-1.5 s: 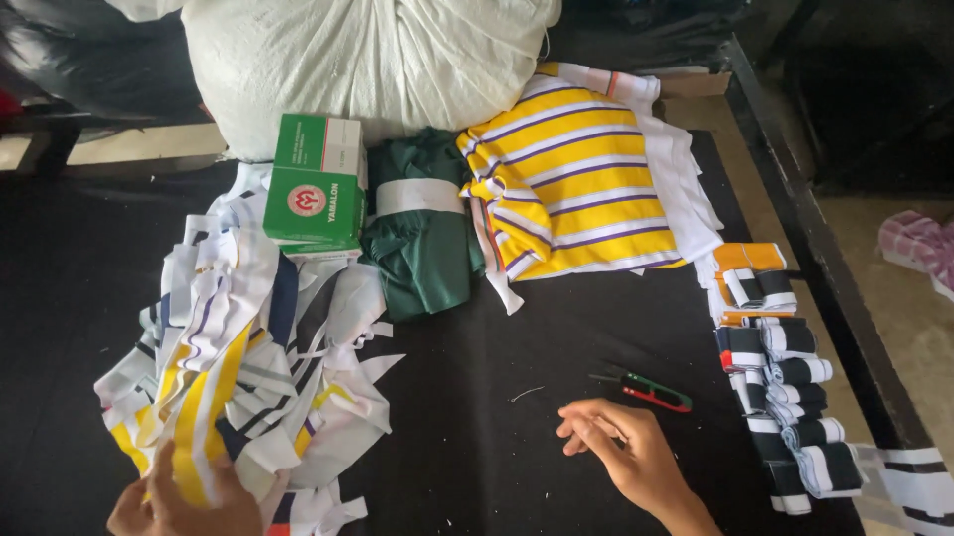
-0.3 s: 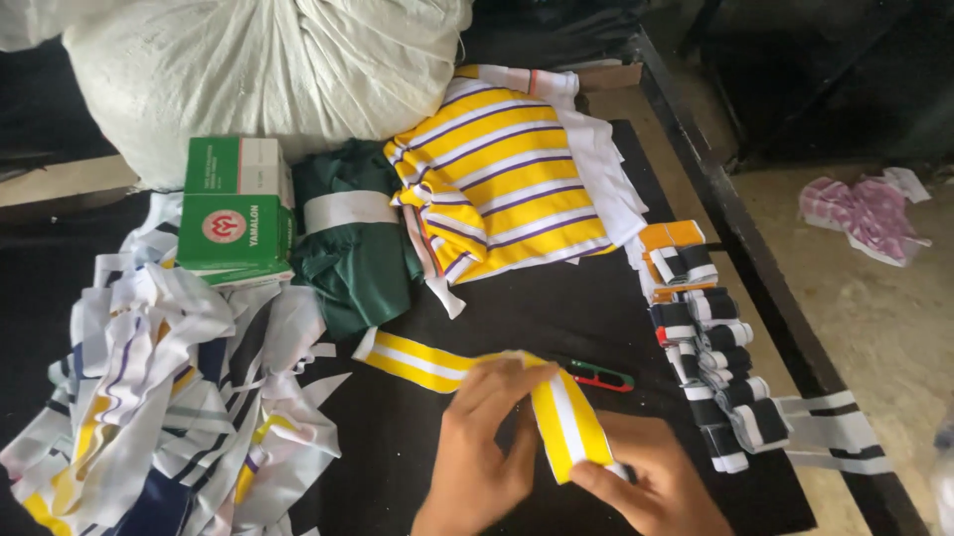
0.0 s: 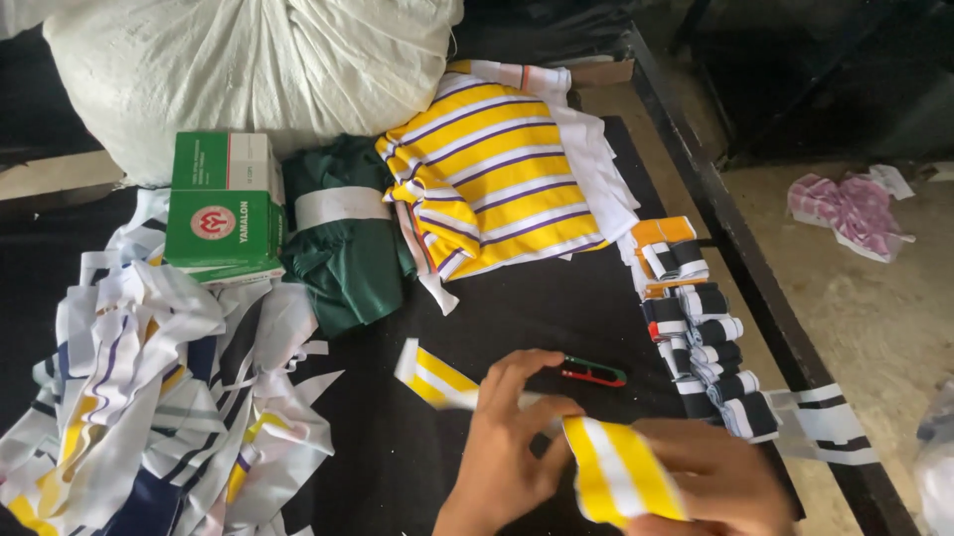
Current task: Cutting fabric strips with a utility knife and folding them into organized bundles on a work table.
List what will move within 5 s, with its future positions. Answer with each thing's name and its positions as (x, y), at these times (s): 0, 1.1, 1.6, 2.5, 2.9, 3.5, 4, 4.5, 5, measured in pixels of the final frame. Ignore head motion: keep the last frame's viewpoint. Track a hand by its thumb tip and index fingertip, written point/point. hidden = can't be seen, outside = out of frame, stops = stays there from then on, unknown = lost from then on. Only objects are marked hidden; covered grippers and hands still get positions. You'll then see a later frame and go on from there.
yellow and white striped fabric strip: (574, 432) (685, 400) (547, 367) (535, 371) (532, 365) (532, 366) (530, 366) (529, 348) (527, 340)
left hand: (571, 421)/(575, 411) (621, 451)/(610, 423) (582, 492)/(613, 502) (575, 475)/(616, 495) (569, 471)/(608, 481) (528, 438)/(583, 455) (528, 444)/(587, 469) (514, 452)/(519, 477) (542, 488)/(532, 481)
right hand: (625, 513)/(616, 495) (696, 430)/(701, 385) (554, 244)/(536, 225) (492, 186)/(499, 184) (521, 249)/(510, 234) (554, 528)/(556, 525) outside (556, 479)/(548, 487) (553, 448)/(551, 441)

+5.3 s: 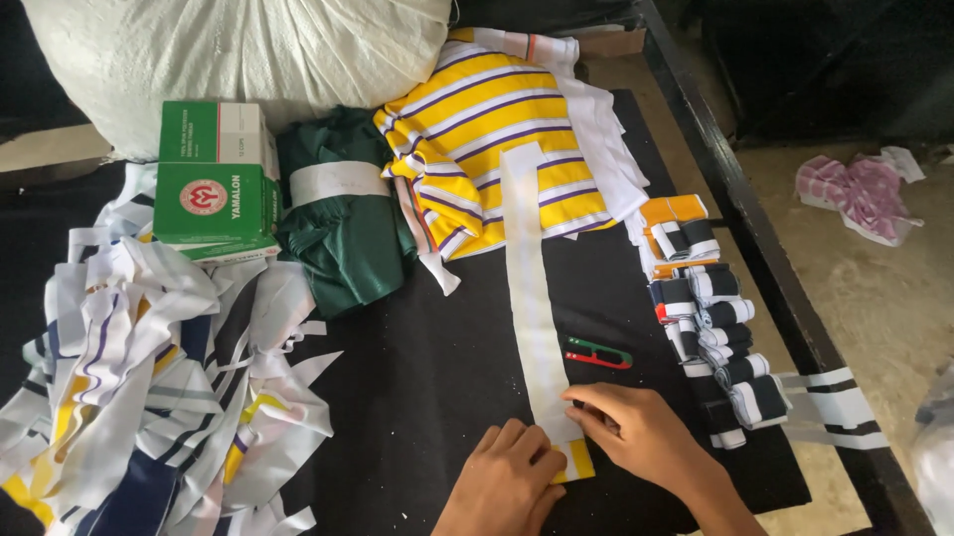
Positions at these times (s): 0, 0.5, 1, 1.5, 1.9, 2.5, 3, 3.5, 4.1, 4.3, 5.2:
red and green thread snips: (595, 354) (595, 354) (595, 354) (595, 354) (595, 354) (595, 354) (595, 354) (593, 352) (646, 390) (646, 389) (658, 372)
left hand: (558, 490)/(551, 473) (557, 464)/(553, 470) (552, 448)/(555, 447) (542, 439)/(542, 390) (538, 433)/(532, 386) (529, 424)/(527, 400) (529, 419)/(525, 380) (531, 420)/(534, 384) stops
right hand: (574, 421)/(562, 401) (565, 457)/(564, 443) (569, 454)/(569, 448) (573, 424)/(567, 424) (568, 409)/(567, 416) (584, 393)/(580, 376) (582, 392)/(571, 368) (591, 376)/(583, 353) (639, 410)/(646, 392) (644, 410)/(651, 402) (580, 429)/(579, 408)

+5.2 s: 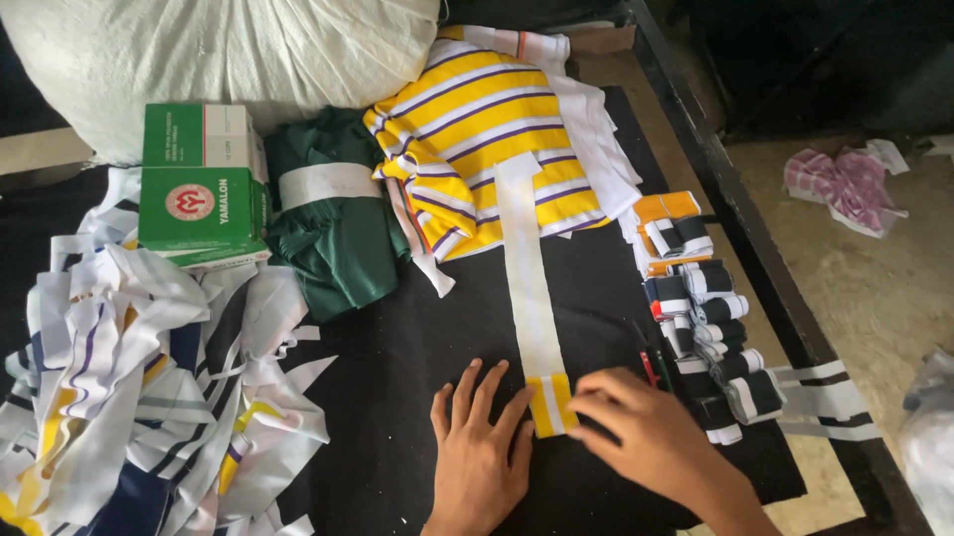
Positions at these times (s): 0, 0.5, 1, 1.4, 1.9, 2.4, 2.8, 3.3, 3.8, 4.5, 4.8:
left hand: (527, 423)/(530, 386) (527, 422)/(533, 387) (530, 430)/(529, 416) (522, 417)/(515, 416) (531, 419)/(517, 376) (523, 419)/(519, 388) (522, 418)/(522, 376) (516, 419)/(529, 379) (522, 420)/(524, 382) stops
right hand: (578, 429)/(577, 408) (562, 439)/(562, 438) (559, 385)/(552, 380) (550, 371)/(537, 350) (569, 376)/(554, 353) (563, 376)/(549, 357) (553, 425)/(549, 406) (548, 426)/(549, 429) (554, 395)/(548, 391) (550, 345)/(536, 325) (563, 346)/(553, 323)

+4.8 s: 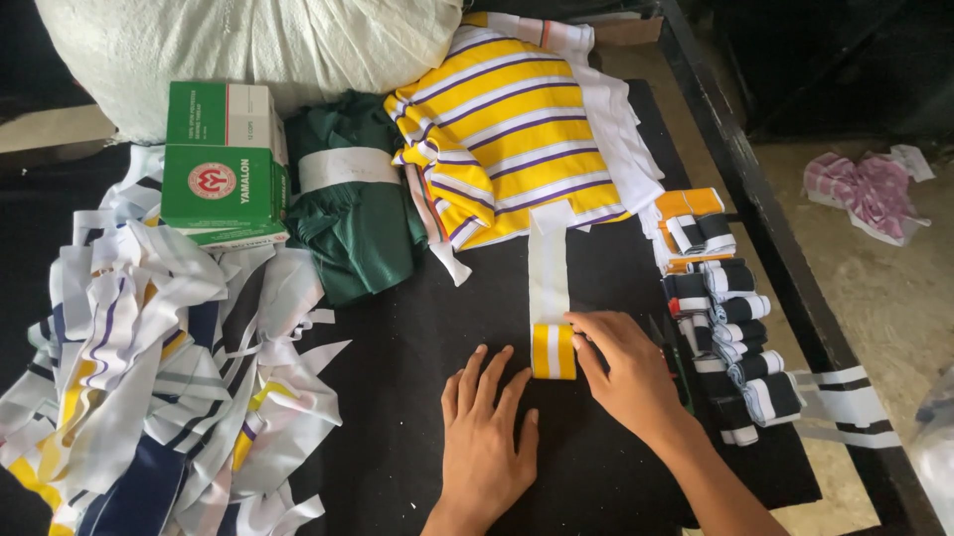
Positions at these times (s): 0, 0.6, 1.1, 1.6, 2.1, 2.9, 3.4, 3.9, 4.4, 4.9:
yellow and white striped fabric strip: (550, 304) (548, 303) (550, 339) (547, 350) (547, 349) (554, 372) (552, 414) stops
left hand: (532, 410)/(528, 369) (529, 410)/(527, 368) (541, 409)/(541, 395) (536, 411)/(529, 402) (523, 409)/(517, 402) (549, 420)/(551, 418) (550, 462)/(556, 455) (545, 477)/(552, 474) (542, 424)/(546, 421) (544, 434)/(546, 416)
right hand: (575, 340)/(565, 316) (561, 376)/(558, 369) (565, 394)/(564, 396) (553, 372)/(547, 361) (590, 390)/(592, 404) (581, 365)/(573, 357) (565, 364)/(562, 360) (569, 342)/(560, 323) (575, 378)/(560, 359) (559, 440)/(546, 431)

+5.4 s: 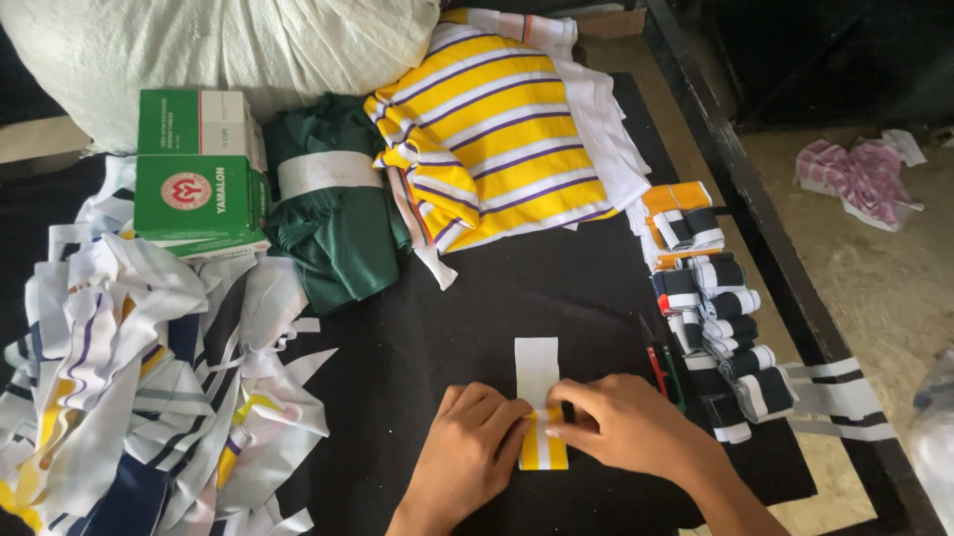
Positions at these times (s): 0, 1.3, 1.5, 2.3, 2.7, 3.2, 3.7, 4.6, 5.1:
yellow and white striped fabric strip: (541, 417) (545, 384) (544, 385) (545, 392) (544, 399) (528, 390) (531, 398) stops
left hand: (530, 418)/(530, 413) (521, 410)/(519, 403) (519, 409)/(516, 408) (521, 416)/(529, 385) (529, 419)/(524, 407) (513, 401)/(515, 396) (520, 401)/(520, 397) (520, 407)/(512, 409) (509, 401)/(511, 390)
right hand: (553, 434)/(555, 417) (552, 375)/(550, 362) (553, 377)/(551, 358) (548, 404)/(545, 401) (554, 386)/(542, 371) (546, 395)/(531, 364) (541, 402)/(523, 367) (535, 409)/(527, 400) (541, 406)/(527, 390)

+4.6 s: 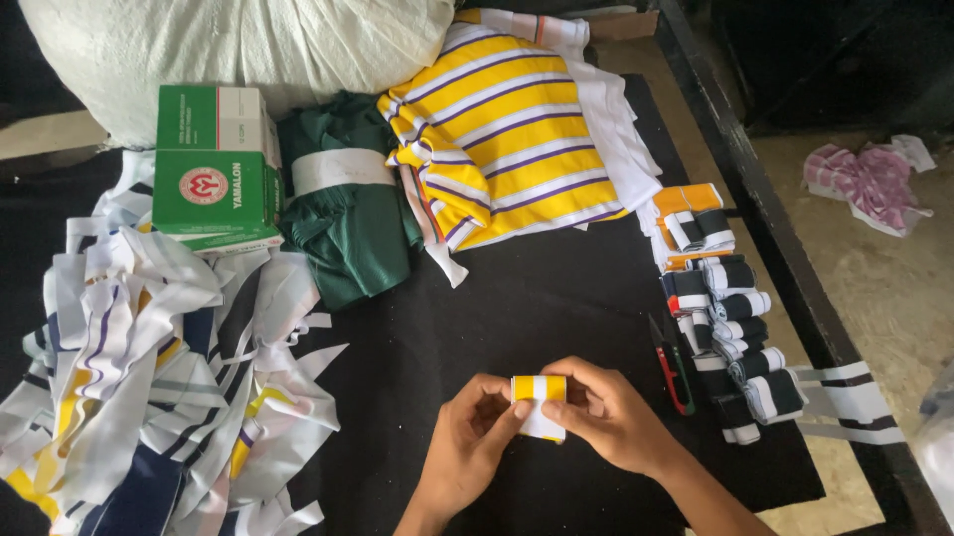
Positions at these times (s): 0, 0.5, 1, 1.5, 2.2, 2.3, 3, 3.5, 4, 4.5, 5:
yellow and white striped fabric strip: (538, 402) (533, 397) (536, 398) (534, 383) (532, 384) (535, 381) (606, 378) (817, 445) (788, 437) stops
left hand: (529, 406)/(521, 408) (519, 399)/(520, 388) (510, 397)/(519, 375) (526, 399)/(516, 373) (518, 388)/(507, 359) (516, 390)/(505, 361) (528, 403)/(524, 376) (531, 407)/(529, 380) (531, 410)/(532, 385) (529, 410)/(532, 388) (522, 411)/(528, 403)
right hand: (544, 407)/(536, 398) (550, 405)/(536, 388) (560, 397)/(540, 400) (551, 390)/(556, 379) (555, 399)/(536, 392) (557, 395)/(539, 389) (627, 390)/(610, 364) (833, 451)/(848, 435) (801, 444)/(804, 432) (832, 448)/(844, 428) (546, 403)/(535, 396)

